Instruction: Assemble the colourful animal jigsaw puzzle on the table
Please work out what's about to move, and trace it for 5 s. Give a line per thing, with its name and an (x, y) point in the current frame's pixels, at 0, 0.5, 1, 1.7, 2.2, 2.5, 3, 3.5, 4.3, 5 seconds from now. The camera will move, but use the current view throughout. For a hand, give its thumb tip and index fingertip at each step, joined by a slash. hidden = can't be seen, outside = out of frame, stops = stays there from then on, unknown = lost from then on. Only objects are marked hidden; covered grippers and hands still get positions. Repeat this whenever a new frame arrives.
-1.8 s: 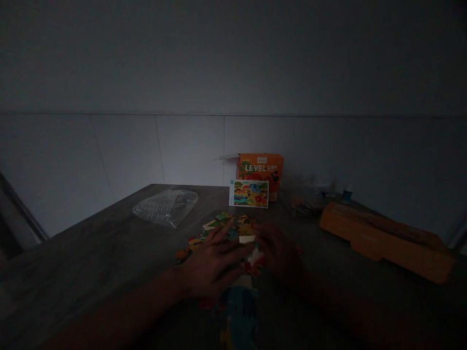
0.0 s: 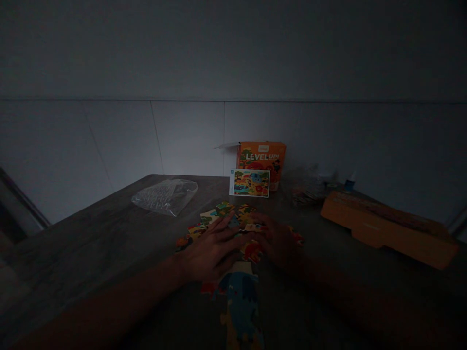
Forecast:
orange and cream patterned puzzle piece: (248, 235) (244, 238) (245, 239) (244, 239) (247, 235) (249, 234) (251, 234) (251, 233) (246, 218) (248, 215)
left hand: (235, 255)/(254, 236) (230, 240)/(245, 231) (234, 242)/(247, 239) (227, 236)/(245, 233) (226, 239)/(247, 228) (225, 241)/(247, 228) (224, 241)/(245, 228) (221, 240)/(243, 230) (218, 236)/(238, 224) (226, 245)/(244, 225)
right hand: (254, 232)/(249, 217) (257, 235)/(248, 216) (257, 233)/(246, 223) (256, 234)/(249, 226) (258, 231)/(249, 221) (260, 230)/(250, 220) (260, 229)/(250, 219) (259, 235)/(250, 221) stops

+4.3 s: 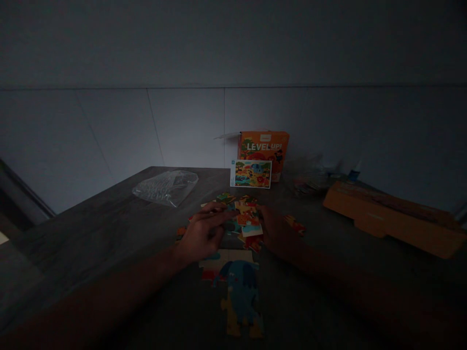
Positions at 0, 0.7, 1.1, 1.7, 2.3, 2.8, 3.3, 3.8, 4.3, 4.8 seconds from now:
light blue elephant puzzle piece: (234, 213) (234, 213) (234, 213) (234, 213) (234, 213) (245, 223) (241, 225) (245, 228) (251, 242) (263, 276)
left hand: (218, 225)/(238, 214) (226, 234)/(245, 215) (226, 220)/(236, 213) (231, 233)/(239, 221) (233, 244)/(246, 237) (231, 240)/(238, 231) (229, 228)/(237, 211) (232, 231)/(238, 228) (237, 239)/(247, 241) (240, 261)/(259, 251)
right hand: (260, 223)/(254, 214) (261, 217)/(254, 212) (260, 218)/(251, 211) (252, 224)/(247, 223) (250, 231)/(242, 224) (253, 228)/(245, 219) (250, 229)/(241, 218) (253, 233)/(240, 211) (251, 234)/(237, 224) (264, 256)/(248, 239)

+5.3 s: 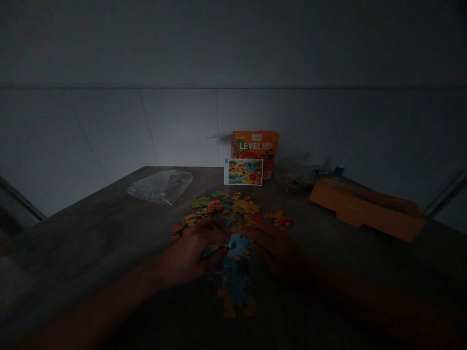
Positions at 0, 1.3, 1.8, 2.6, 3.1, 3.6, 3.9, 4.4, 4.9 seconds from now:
light blue elephant puzzle piece: (239, 247) (253, 267) (255, 277) (262, 307) (264, 306) stops
left hand: (225, 249)/(233, 249) (234, 286)/(247, 278) (231, 291)/(248, 271) (232, 291)/(249, 270) (227, 291)/(249, 301) (221, 293)/(249, 307) (219, 292)/(248, 309) (216, 291)/(249, 307) (214, 295)/(254, 301)
right hand: (256, 244)/(239, 234) (257, 264)/(248, 267) (257, 281)/(240, 262) (257, 290)/(245, 280) (258, 287)/(251, 275) (258, 287)/(258, 287) (259, 288)/(258, 287) (255, 284)/(255, 285) (258, 286)/(259, 291)

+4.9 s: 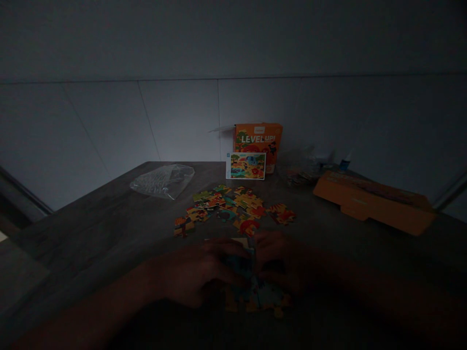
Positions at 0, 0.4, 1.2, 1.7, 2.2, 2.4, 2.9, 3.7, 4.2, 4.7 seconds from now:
assembled puzzle section with blue elephant: (236, 271) (236, 271) (236, 271) (236, 271) (236, 271) (236, 271) (228, 263) stops
light blue elephant puzzle piece: (269, 295) (268, 296) (268, 296) (267, 297) (266, 297) (266, 295) (251, 280) stops
left hand: (217, 287)/(256, 293) (217, 290)/(256, 292) (216, 292)/(257, 294) (236, 315)/(258, 285) (234, 324)/(255, 257) (238, 318)/(259, 258) (220, 303)/(250, 245) (221, 300)/(247, 256) stops
right hand: (260, 278)/(262, 283) (260, 278)/(264, 286) (261, 279)/(250, 268) (260, 280)/(261, 283) (257, 280)/(259, 283) (255, 281)/(256, 275) (253, 259)/(254, 255) (256, 306)/(247, 273) (258, 313)/(245, 270) (258, 309)/(245, 269)

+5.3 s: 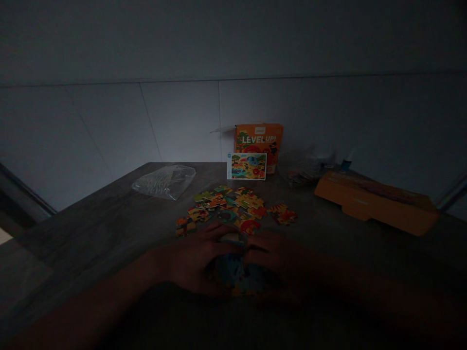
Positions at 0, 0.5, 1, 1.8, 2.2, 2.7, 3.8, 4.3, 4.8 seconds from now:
left hand: (224, 300)/(250, 257) (223, 297)/(247, 261) (219, 298)/(246, 262) (218, 297)/(249, 259) (220, 298)/(247, 260) (227, 297)/(238, 277) (230, 291)/(236, 283) (230, 284)/(236, 275) (231, 290)/(236, 281)
right hand: (260, 311)/(245, 268) (260, 309)/(246, 270) (264, 297)/(247, 275) (261, 299)/(245, 274) (261, 297)/(246, 273) (261, 298)/(241, 276) (252, 288)/(239, 266) (255, 237)/(248, 225) (254, 239)/(248, 234)

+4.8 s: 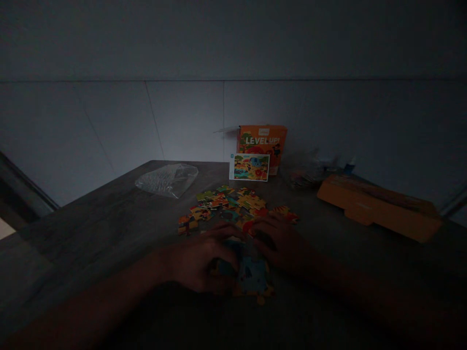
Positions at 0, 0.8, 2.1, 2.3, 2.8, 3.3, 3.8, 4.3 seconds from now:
red and yellow puzzle piece: (252, 227) (254, 231) (259, 231) (261, 230) (256, 237) stops
left hand: (232, 289)/(237, 281) (228, 299)/(241, 277) (233, 293)/(246, 268) (234, 288)/(249, 262) (231, 286)/(249, 224) (232, 285)/(246, 225) (232, 282)/(249, 226) (230, 282)/(245, 224)
right hand: (256, 240)/(250, 234) (254, 237)/(252, 229) (264, 235)/(263, 225) (264, 234)/(265, 221) (261, 233)/(252, 220) (258, 245)/(250, 219) stops

